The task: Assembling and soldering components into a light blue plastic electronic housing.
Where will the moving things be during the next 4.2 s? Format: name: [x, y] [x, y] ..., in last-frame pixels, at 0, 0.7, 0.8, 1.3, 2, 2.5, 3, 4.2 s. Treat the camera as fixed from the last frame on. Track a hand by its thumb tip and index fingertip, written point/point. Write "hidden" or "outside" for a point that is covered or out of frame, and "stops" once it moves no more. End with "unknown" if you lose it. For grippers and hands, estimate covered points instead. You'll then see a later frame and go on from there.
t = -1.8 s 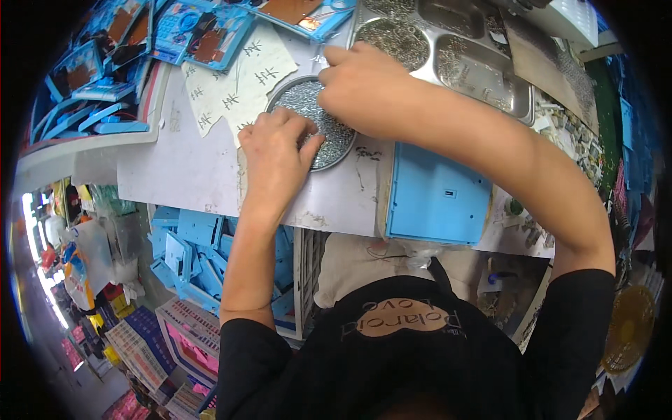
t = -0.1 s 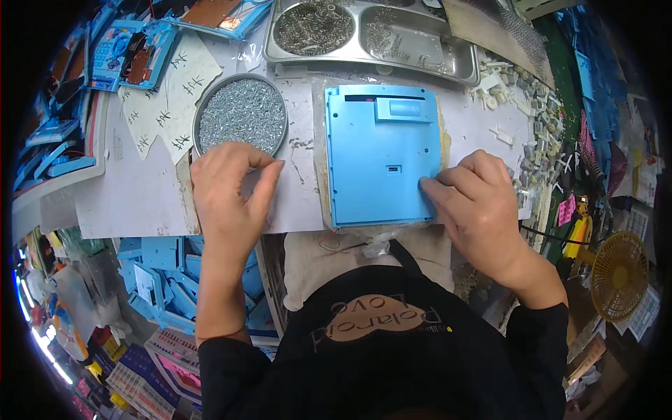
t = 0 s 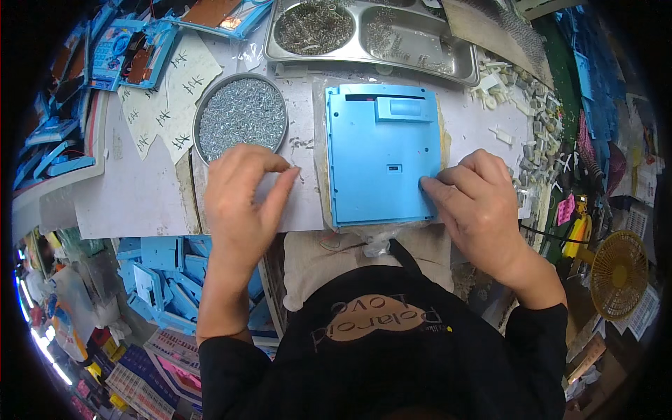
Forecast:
gray electric screwdriver: hidden hidden hidden [504, 18] [581, 206] [599, 205] [607, 285] [573, 255]
left hand: [289, 174]/[279, 172] [409, 254]/[416, 248] [396, 244]/[402, 237] [376, 190]/[383, 180] [403, 198]/[414, 190] [403, 199]/[418, 185] [418, 213]/[431, 211] [383, 185]/[386, 179]
right hand: [442, 201]/[432, 182] [421, 260]/[419, 245] [431, 246]/[432, 222] unknown

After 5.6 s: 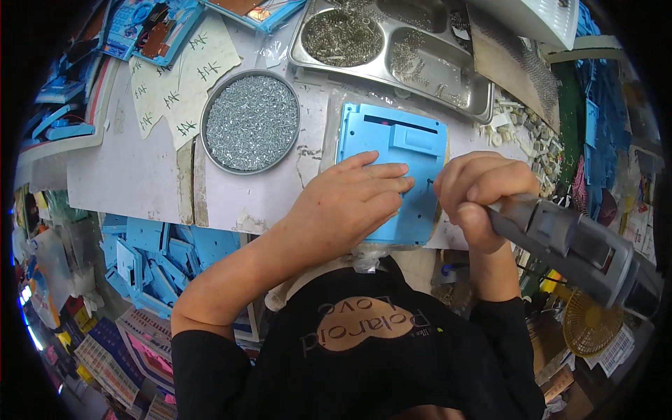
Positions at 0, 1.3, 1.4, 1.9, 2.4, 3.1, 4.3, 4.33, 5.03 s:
gray electric screwdriver: [556, 241] [566, 108] [561, 108] [546, 227] [534, 259] [538, 252] [485, 80] [489, 83] [484, 276]
left hand: [391, 215]/[401, 202] [389, 211]/[396, 203] [390, 212]/[397, 202] [368, 205]/[374, 198] [373, 203]/[382, 192] [374, 210]/[370, 203] [271, 131]/[263, 127] [274, 132]/[265, 128] [341, 203]/[332, 198]
right hand: [454, 224]/[479, 193] [474, 101]/[477, 82] [463, 101]/[468, 89] [469, 251]/[486, 191] [427, 253]/[451, 215] [477, 298]/[502, 219] [348, 99]/[356, 74] [344, 101]/[353, 72] [475, 304]/[454, 196]

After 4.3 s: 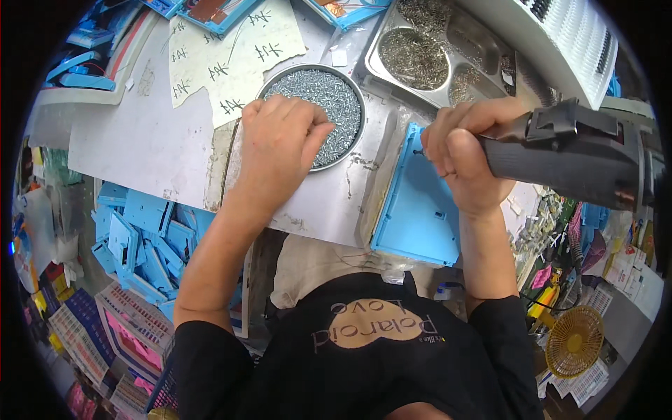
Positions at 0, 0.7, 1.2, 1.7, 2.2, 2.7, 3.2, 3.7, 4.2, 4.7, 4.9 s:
light blue plastic housing: [422, 196] [422, 196] [422, 196] [422, 196] [422, 196] [436, 202] [435, 200] [426, 208] [446, 193] [110, 286] [115, 273]
gray electric screwdriver: [556, 154] [565, 306] [503, 356] [459, 380] [457, 416] outside [603, 277] [579, 413] [597, 319] [603, 245] [586, 166]
left hand: [330, 133]/[323, 126] [394, 216]/[395, 212] [346, 205]/[327, 205] [371, 231]/[368, 226] [361, 234]/[374, 199] [402, 210]/[426, 196] [430, 229]/[449, 211] [474, 172]/[476, 152] [448, 187]/[448, 161] [115, 288]/[127, 291] [118, 279]/[129, 292]
right hand: [443, 131]/[452, 106] [556, 301]/[570, 242] [447, 261]/[463, 209] [419, 272]/[442, 218] [420, 308]/[446, 266] [483, 293]/[511, 263] [533, 196]/[543, 186] [584, 285]/[585, 272] [629, 253]/[627, 246] [610, 179]/[606, 152] [591, 138]/[588, 119]

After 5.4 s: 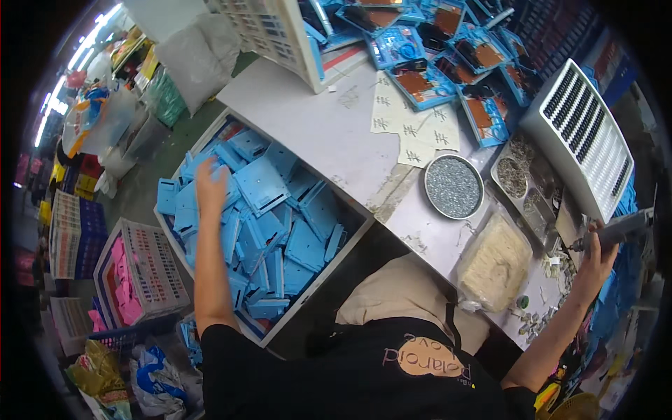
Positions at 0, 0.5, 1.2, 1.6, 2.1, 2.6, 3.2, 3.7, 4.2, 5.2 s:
gray electric screwdriver: [617, 231] [602, 172] stops
paper sheet with handwritten characters: [412, 124] [404, 123] [400, 87] [368, 90] [336, 122] [333, 174] [374, 263] [331, 285] [306, 345] [232, 340]
left hand: [225, 168]/[215, 159] [399, 164]/[403, 145] [346, 82]/[349, 80] [355, 95]/[305, 58] [220, 187]/[267, 133] [256, 225]/[275, 201] [354, 290]/[372, 188] [338, 207]/[325, 211] [276, 254]/[281, 262] [211, 287]/[218, 288]
right hand: [596, 235]/[610, 224] [570, 254]/[593, 238] [429, 156]/[442, 108] [402, 98]/[395, 85] [420, 163]/[404, 153] [464, 158]/[435, 148] [440, 229]/[455, 224] [410, 234]/[406, 221] [354, 268]/[356, 255] [259, 290]/[255, 285]

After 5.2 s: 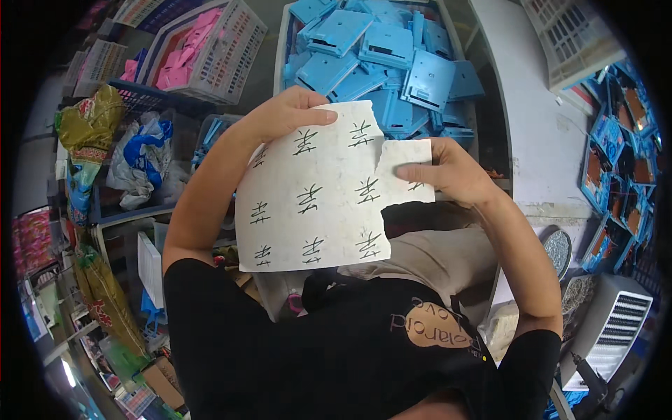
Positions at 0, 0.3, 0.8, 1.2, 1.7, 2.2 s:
paper sheet with handwritten characters: [311, 191] [311, 175] [314, 165] [308, 152] [245, 131] [376, 107]
small torn paper scrap: [407, 171] [395, 162] [389, 160] [387, 157] [387, 182] hidden
left hand: [334, 119]/[335, 126] [317, 119]/[314, 128] [314, 136]/[297, 136] [300, 126]/[292, 123] [198, 138]/[201, 132] [311, 100]/[319, 91]
right hand: [397, 176]/[389, 164] [377, 148]/[371, 148] [378, 142]/[373, 144] [388, 139]/[381, 143] [394, 182]/[392, 174] [412, 177]/[411, 178]

